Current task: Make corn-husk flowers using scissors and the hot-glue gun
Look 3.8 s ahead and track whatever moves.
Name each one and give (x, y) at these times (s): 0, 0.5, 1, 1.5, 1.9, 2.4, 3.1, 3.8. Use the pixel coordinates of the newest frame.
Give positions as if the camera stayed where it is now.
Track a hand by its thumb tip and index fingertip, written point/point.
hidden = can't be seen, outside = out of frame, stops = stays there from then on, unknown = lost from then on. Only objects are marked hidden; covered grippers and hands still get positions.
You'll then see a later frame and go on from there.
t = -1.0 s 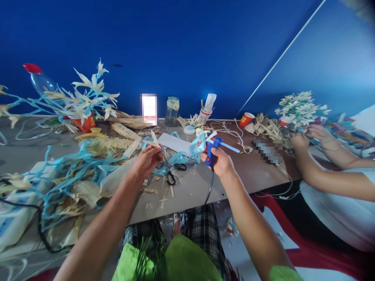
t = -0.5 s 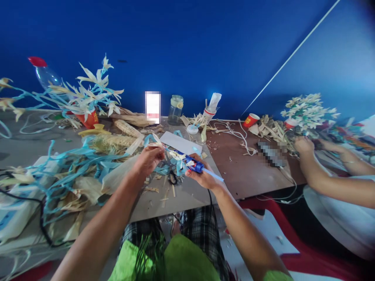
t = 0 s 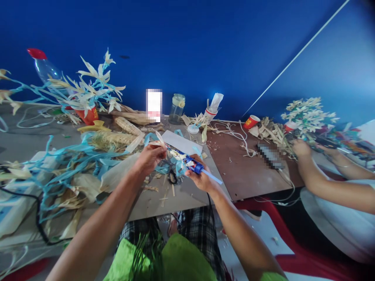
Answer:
blue hot-glue gun: (195, 165) (194, 166) (194, 165) (193, 164) (193, 163) (193, 164) (201, 165) (198, 152)
right hand: (186, 172)/(188, 170) (185, 171)/(188, 170) (184, 171)/(186, 170) (183, 169)/(186, 167) (182, 168)/(186, 169) (183, 169)/(185, 169) (192, 169)/(194, 169) (193, 158)/(200, 155)

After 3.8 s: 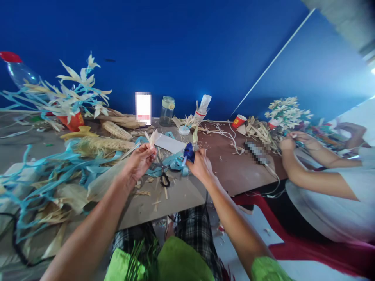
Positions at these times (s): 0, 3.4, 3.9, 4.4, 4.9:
blue hot-glue gun: (189, 154) (187, 162) stops
small corn-husk flower piece: (152, 140) hidden (154, 148) (130, 142) (135, 144)
left hand: (156, 149)/(152, 151) (121, 143)/(137, 130) (143, 141)/(154, 144) (131, 138)/(128, 141) (133, 139)/(137, 141)
right hand: (185, 160)/(191, 156) (120, 155)/(133, 136) (163, 120)/(168, 116) (155, 135)/(156, 131) (152, 144)/(150, 140)

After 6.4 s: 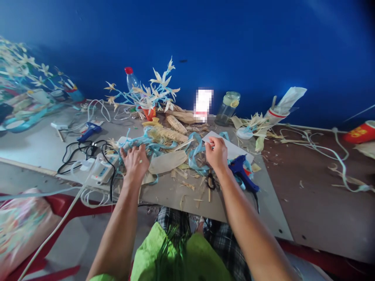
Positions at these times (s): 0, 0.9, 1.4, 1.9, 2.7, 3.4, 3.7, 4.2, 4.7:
small corn-husk flower piece: (210, 144) (205, 142) (205, 143) (207, 141) (217, 142) (210, 139) (199, 135) (202, 137) (202, 137)
tangle of light blue ribbon: (138, 146) (177, 142) (173, 135) stops
broad pale corn-husk sheet: (168, 162) (166, 176) (171, 166) (171, 166) hidden hidden hidden hidden hidden
left hand: (150, 152)/(150, 149) (184, 143)/(189, 133) (143, 150)/(142, 149) unknown
right hand: (208, 143)/(207, 139) (202, 144)/(203, 140) (203, 144)/(203, 140) (207, 140)/(205, 137) (220, 134)/(218, 136) (220, 134)/(217, 138) (214, 140)/(213, 140) (227, 133)/(227, 131) (239, 144)/(235, 143)

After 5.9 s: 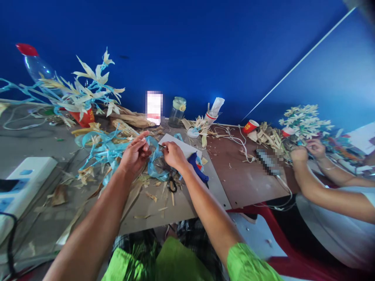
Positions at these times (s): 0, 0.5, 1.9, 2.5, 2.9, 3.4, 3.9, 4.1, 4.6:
small corn-husk flower piece: (146, 139) (145, 139) (156, 144) (162, 145) (163, 146) (163, 148) (148, 139) (142, 139) (144, 141)
thin corn-husk strip: hidden hidden (166, 156) (166, 162) (166, 161) (166, 163) (169, 146) (192, 139) (169, 141)
left hand: (147, 140)/(150, 133) (148, 140)/(148, 135) (155, 143)/(156, 141) (165, 149)/(161, 151) (165, 150)/(161, 153) (165, 152)/(159, 155) (151, 142)/(149, 147) (146, 140)/(144, 145) (146, 139)/(145, 144)
right hand: (163, 149)/(161, 145) (154, 153)/(152, 146) (166, 145)/(166, 151) (162, 151)/(164, 157) (165, 149)/(165, 152) (164, 151)/(164, 155) (190, 137)/(190, 142) (204, 135)/(202, 140) (186, 140)/(185, 140)

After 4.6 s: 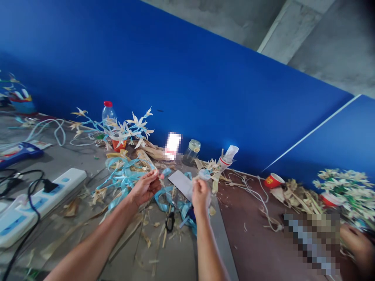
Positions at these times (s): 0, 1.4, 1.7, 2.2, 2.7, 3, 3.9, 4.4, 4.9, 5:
small corn-husk flower piece: (158, 173) (175, 188) stops
thin corn-husk strip: (179, 179) (172, 203) (162, 205) (160, 202) (160, 203) stops
left hand: (159, 173)/(157, 176) (177, 192)/(176, 192) (178, 190)/(175, 195) (176, 188)/(173, 193) (177, 189)/(174, 193) stops
right hand: (196, 181)/(195, 181) (180, 182)/(183, 192) (185, 180)/(184, 191) (178, 185)/(177, 187) (179, 183)/(177, 188) (177, 186)/(177, 186) (194, 178)/(192, 187) (182, 182)/(182, 186) (182, 181)/(182, 190) (182, 181)/(182, 190)

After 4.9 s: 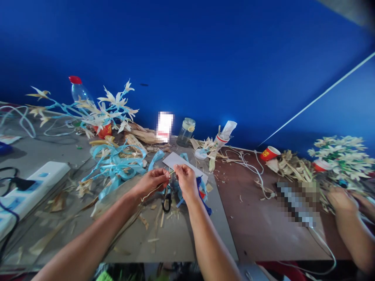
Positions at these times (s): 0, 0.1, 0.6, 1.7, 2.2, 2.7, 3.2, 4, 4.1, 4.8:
small corn-husk flower piece: (169, 173) (169, 173) (167, 170) (164, 168) (168, 173) (169, 175) (169, 174) (161, 165) stops
thin corn-husk strip: (152, 191) (152, 192) (168, 185) (166, 184) (167, 186) (167, 186) (166, 189) (166, 174) (170, 170) (165, 175)
left hand: (171, 175)/(169, 178) (172, 175)/(170, 179) (168, 171)/(167, 170) (165, 167)/(165, 169) (169, 173)/(167, 177) (170, 177)/(169, 180) (171, 177)/(169, 178) (161, 165)/(160, 168) stops
right hand: (175, 164)/(176, 173) (174, 164)/(176, 173) (170, 167)/(170, 175) (166, 171)/(166, 174) (170, 168)/(169, 171) (172, 168)/(174, 171) (171, 167)/(176, 173) (171, 167)/(169, 173) (181, 162)/(176, 169) (164, 173)/(164, 177)

